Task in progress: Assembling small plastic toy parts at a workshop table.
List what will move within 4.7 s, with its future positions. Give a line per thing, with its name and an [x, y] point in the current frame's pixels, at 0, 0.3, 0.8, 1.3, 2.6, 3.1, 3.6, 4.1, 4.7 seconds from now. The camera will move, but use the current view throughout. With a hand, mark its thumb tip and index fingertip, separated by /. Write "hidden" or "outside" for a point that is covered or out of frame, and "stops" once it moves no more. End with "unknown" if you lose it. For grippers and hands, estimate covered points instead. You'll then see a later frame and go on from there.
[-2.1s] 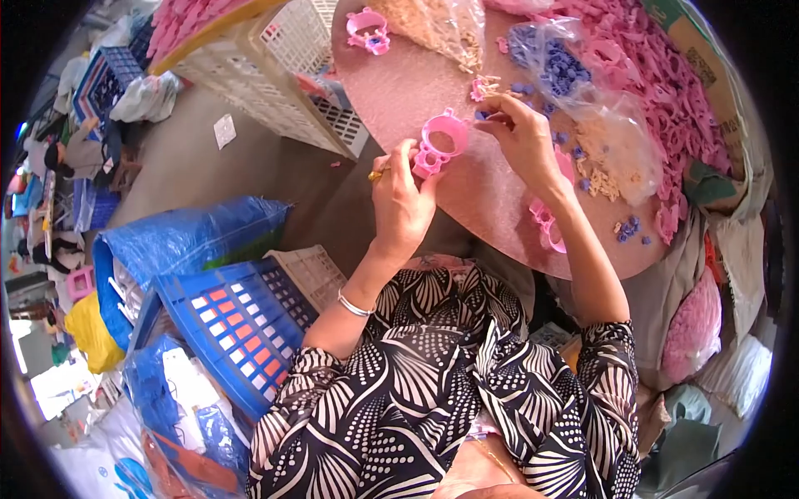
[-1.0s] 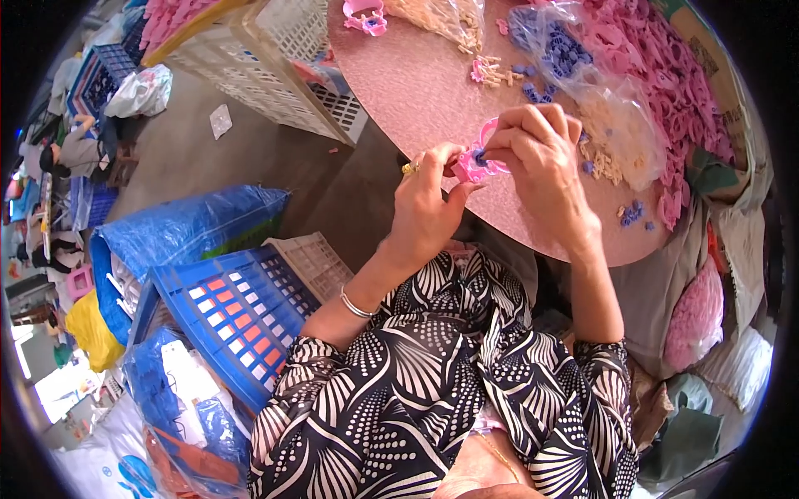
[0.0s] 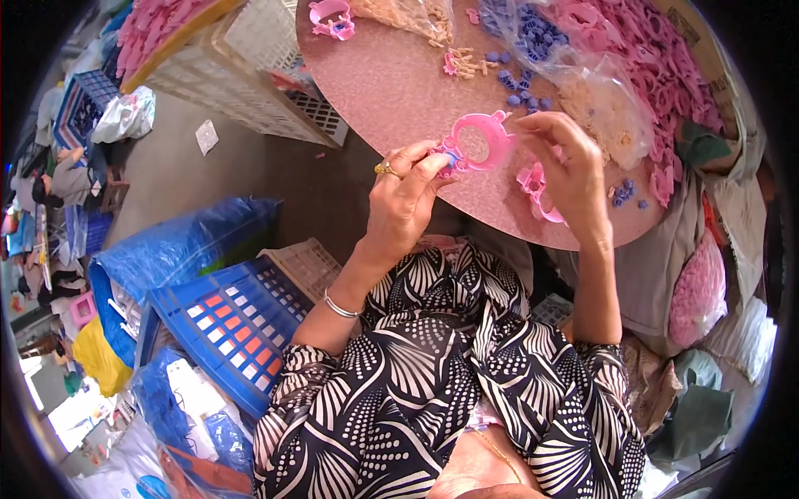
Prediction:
pink ring-shaped toy shell: [474, 145] [477, 140] [483, 150] [478, 153] [432, 120] [455, 121] [473, 137] [470, 139] [466, 135]
small blue plastic insert: [449, 160] [451, 160] [460, 169] [456, 171] [421, 142] [443, 145] [460, 161] [453, 159] [451, 154]
small beige plastic peg: hidden hidden hidden hidden [483, 114] [470, 144] hidden hidden hidden
left hand: [447, 177]/[444, 152] [442, 176]/[437, 153] [449, 187]/[445, 159] [449, 190]/[452, 168] [432, 162]/[425, 145] [447, 169]/[443, 149] [454, 185]/[461, 165] [456, 182]/[455, 165] [451, 175]/[455, 157]
right hand: [529, 144]/[524, 128] [465, 176]/[467, 155] [482, 191]/[469, 176] [510, 157]/[517, 127] [498, 122]/[495, 116] [481, 151]/[484, 145] [489, 170]/[473, 148] [572, 130]/[556, 102] [582, 162]/[586, 156]

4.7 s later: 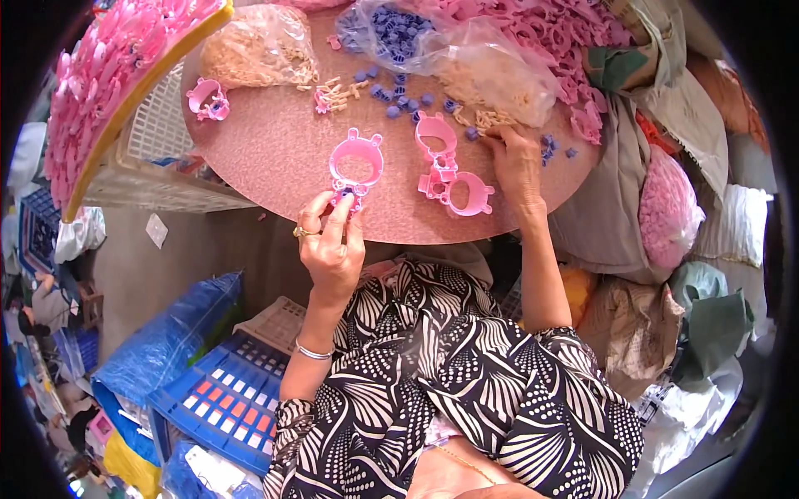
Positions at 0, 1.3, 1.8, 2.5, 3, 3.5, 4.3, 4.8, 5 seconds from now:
pink ring-shaped toy shell: [355, 168] [373, 166] [389, 172] [339, 168] [321, 154] [341, 150] [347, 160] [356, 166] [367, 174]
small blue plastic insert: [347, 192] [364, 191] [375, 198] [333, 192] [318, 179] [336, 174] [340, 187] [346, 193] [356, 197]
small beige plastic peg: hidden [385, 185] [372, 161] [354, 126] hidden hidden hidden hidden hidden
left hand: [356, 211]/[350, 195] [376, 212]/[365, 197] [385, 218]/[381, 205] [347, 208]/[336, 197] [332, 194]/[321, 184] [350, 191]/[339, 177] [348, 207]/[340, 189] [361, 212]/[345, 197] [373, 218]/[349, 195]
right hand: [489, 139]/[492, 132] [399, 178]/[387, 177] [402, 188]/[387, 188] [436, 126]/[426, 113] [375, 117]/[369, 111] [359, 159]/[343, 148] [366, 186]/[357, 163] [374, 155]/[366, 132] [374, 143]/[378, 133]

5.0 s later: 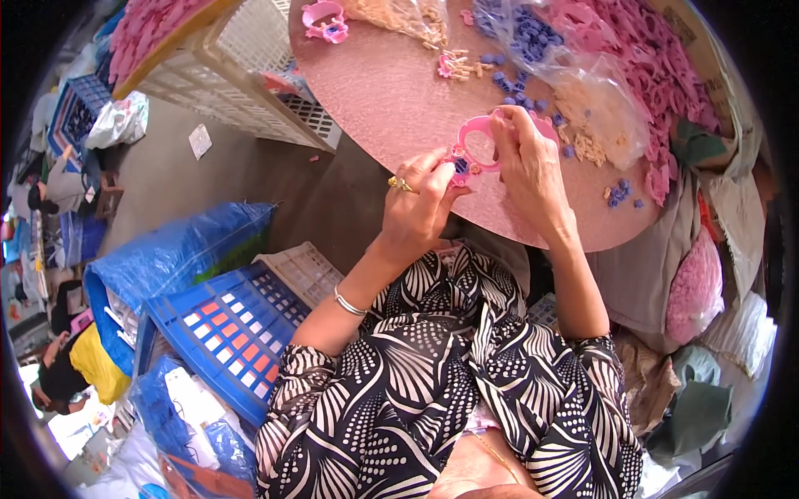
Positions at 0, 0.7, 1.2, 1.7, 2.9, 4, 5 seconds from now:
pink ring-shaped toy shell: [477, 147] [446, 148] [398, 96] [407, 85] [459, 109] [413, 110] [449, 108]
small blue plastic insert: [459, 165] [422, 139] [398, 124] [406, 111] [449, 140] [409, 132] [440, 133]
small pink cover piece: [446, 64] [446, 64] [455, 72] [465, 82] [475, 153] hidden hidden
small pink plastic piece: [467, 17] [467, 17] [467, 17] [467, 17] [467, 17] [467, 17] [507, 108]
left hand: [464, 191]/[458, 159] [432, 172]/[426, 151] [385, 123]/[386, 111] [392, 107]/[396, 99] [432, 132]/[439, 115] [393, 127]/[400, 122] [426, 127]/[433, 119]
right hand: [496, 122]/[497, 115] [470, 113]/[472, 102] [429, 73]/[450, 67] [472, 80]/[471, 83] [475, 158]/[493, 150] [488, 5]/[488, 3] [519, 107]/[498, 94]

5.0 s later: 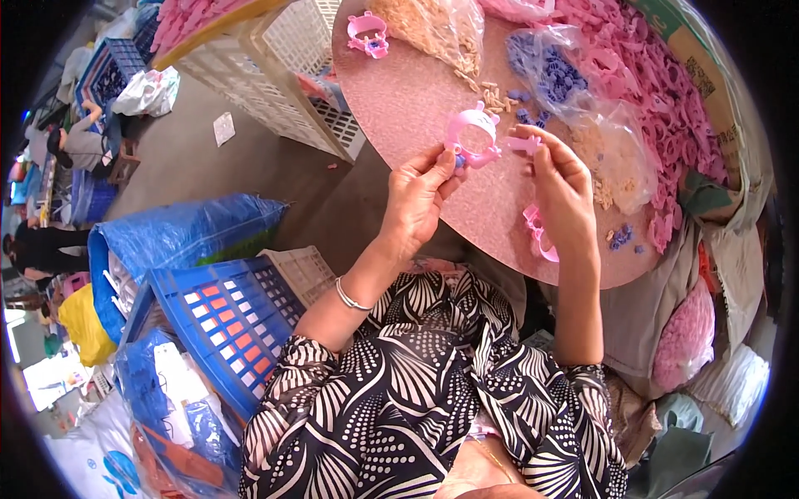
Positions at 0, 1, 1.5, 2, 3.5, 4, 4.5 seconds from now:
pink ring-shaped toy shell: [471, 138] [491, 154] [486, 162] [485, 139] hidden hidden hidden
small blue plastic insert: [459, 161] [467, 175] [471, 182] [473, 158] hidden hidden hidden
small pink plastic piece: [524, 145] [490, 172] [487, 183] hidden hidden hidden hidden
left hand: [448, 153]/[454, 147] [469, 170]/[467, 151] [465, 167]/[472, 161] [464, 150]/[473, 148] unknown
right hand: [535, 145]/[518, 131] [489, 178]/[497, 163] [518, 136]/[532, 102] [524, 87]/[543, 57] [656, 172]/[654, 155] [640, 170]/[643, 155] [637, 192]/[641, 175]

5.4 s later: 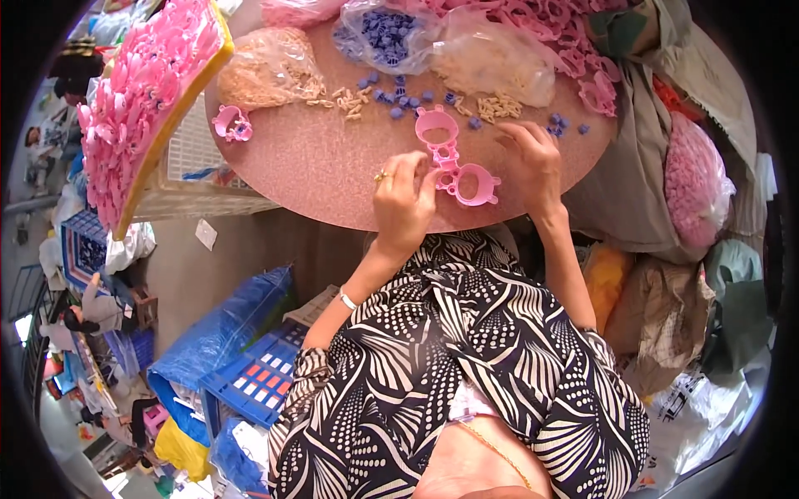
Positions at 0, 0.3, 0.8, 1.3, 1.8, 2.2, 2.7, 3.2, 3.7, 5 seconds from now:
pink ring-shaped toy shell: [438, 133] [443, 131] [393, 118] [383, 130] [386, 134] [379, 136] [381, 140] [401, 144] [374, 151] [379, 135]
small blue plastic insert: [474, 122] [476, 120] [470, 107] [388, 157] [398, 163] [397, 162] [397, 164] [404, 172] [389, 172] hidden
left hand: [435, 170]/[420, 154] [442, 127]/[410, 114] [379, 104]/[384, 99] [372, 110]/[384, 101] [373, 117]/[386, 106] [366, 120]/[378, 108] [368, 122]/[385, 112] [382, 131]/[403, 116] [375, 172]/[379, 164] [395, 168]/[383, 144]
right hand: [508, 140]/[506, 127] [482, 126]/[485, 114] [476, 116]/[475, 103] [416, 155]/[402, 154] [415, 162]/[406, 145] [409, 166]/[408, 149] [412, 164]/[407, 132] [405, 172]/[408, 141] [387, 175]/[392, 156] [394, 154]/[391, 144]

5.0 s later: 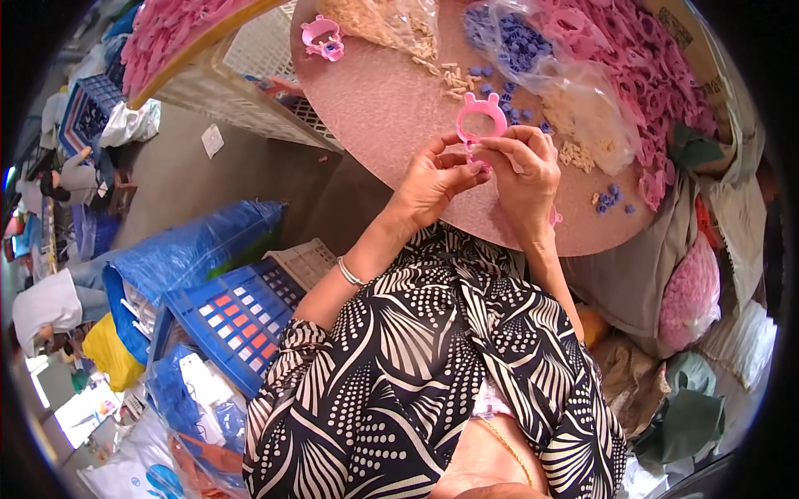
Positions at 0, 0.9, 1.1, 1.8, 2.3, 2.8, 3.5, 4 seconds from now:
pink ring-shaped toy shell: [481, 127] [482, 130] [477, 129] [480, 132] [478, 131] [481, 134] [429, 114] [444, 109]
small blue plastic insert: hidden [479, 158] [479, 154] [482, 158] [479, 156] [480, 157] [436, 136] [447, 133]
small beige plastic peg: [472, 141] [482, 140] [485, 140] [485, 143] [490, 147] hidden hidden hidden
left hand: [473, 163]/[469, 135] [476, 167]/[471, 140] [475, 166]/[470, 139] [475, 165]/[469, 140] [475, 165]/[468, 143] [476, 169]/[469, 141] [432, 142]/[423, 126] [444, 138]/[435, 123]
right hand: [484, 151]/[488, 141] [488, 149]/[490, 140] [498, 146]/[499, 137] [499, 148]/[495, 139] [506, 150]/[508, 133] [492, 153]/[503, 131] [475, 83]/[480, 78] [474, 110]/[466, 104]

